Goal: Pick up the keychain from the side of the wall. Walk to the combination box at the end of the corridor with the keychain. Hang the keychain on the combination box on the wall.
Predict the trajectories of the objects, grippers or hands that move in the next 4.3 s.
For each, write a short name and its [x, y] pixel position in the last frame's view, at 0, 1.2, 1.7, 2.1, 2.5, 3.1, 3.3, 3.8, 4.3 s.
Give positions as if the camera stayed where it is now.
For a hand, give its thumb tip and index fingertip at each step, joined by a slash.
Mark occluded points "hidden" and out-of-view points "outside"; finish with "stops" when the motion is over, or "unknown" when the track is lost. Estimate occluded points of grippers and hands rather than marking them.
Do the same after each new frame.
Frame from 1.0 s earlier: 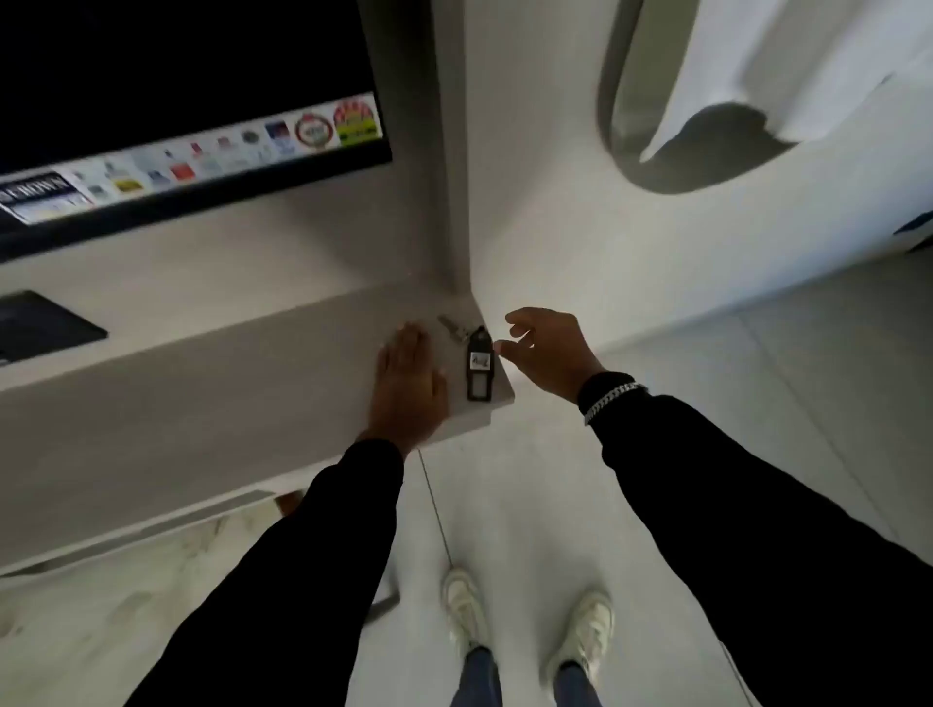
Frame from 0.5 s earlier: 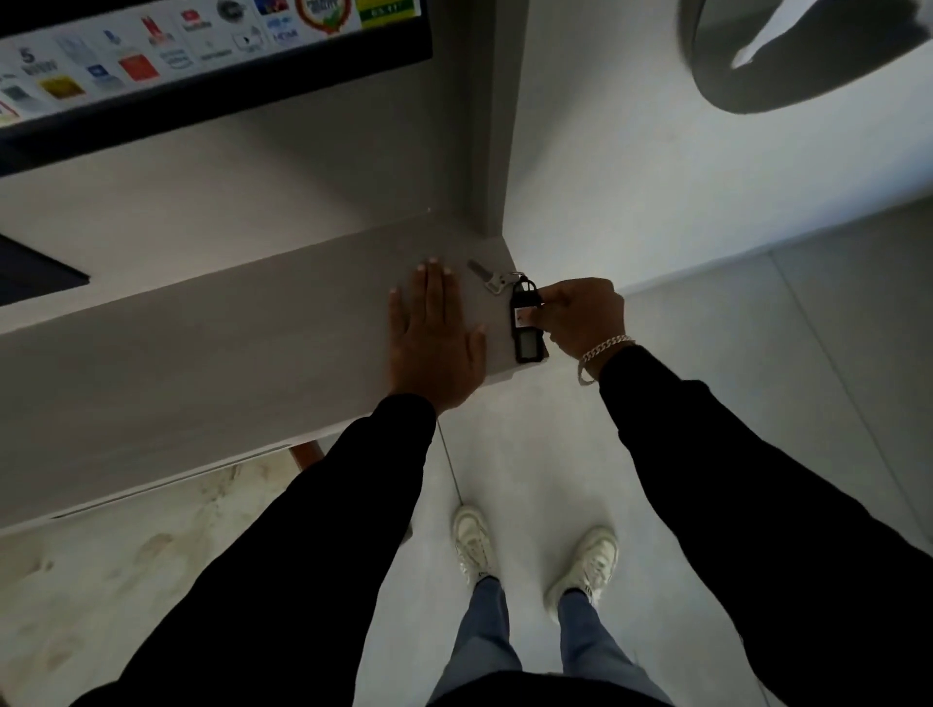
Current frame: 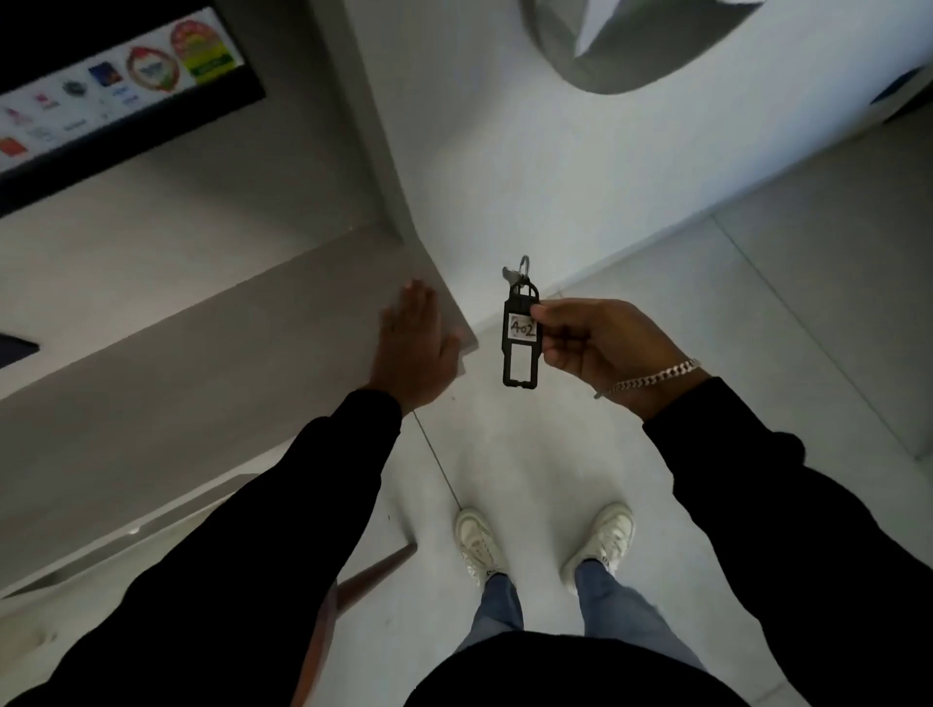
black keychain with white label and key: [520, 329] outside outside outside outside outside outside outside outside
left hand: [451, 329]/[428, 290] outside outside outside outside outside outside outside outside
right hand: [533, 314]/[525, 314] outside outside outside outside outside outside outside outside

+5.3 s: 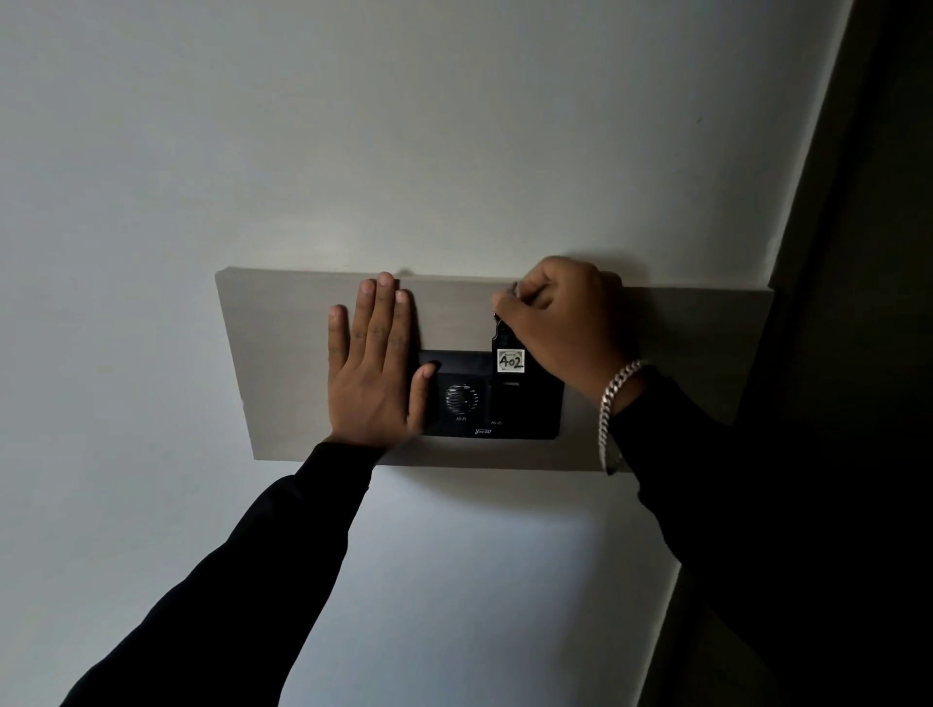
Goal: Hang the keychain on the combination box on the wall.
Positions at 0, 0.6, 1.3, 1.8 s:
right hand: [500, 293]/[519, 306] [521, 322]/[506, 325] [517, 311]/[513, 297] [527, 334]/[522, 304]

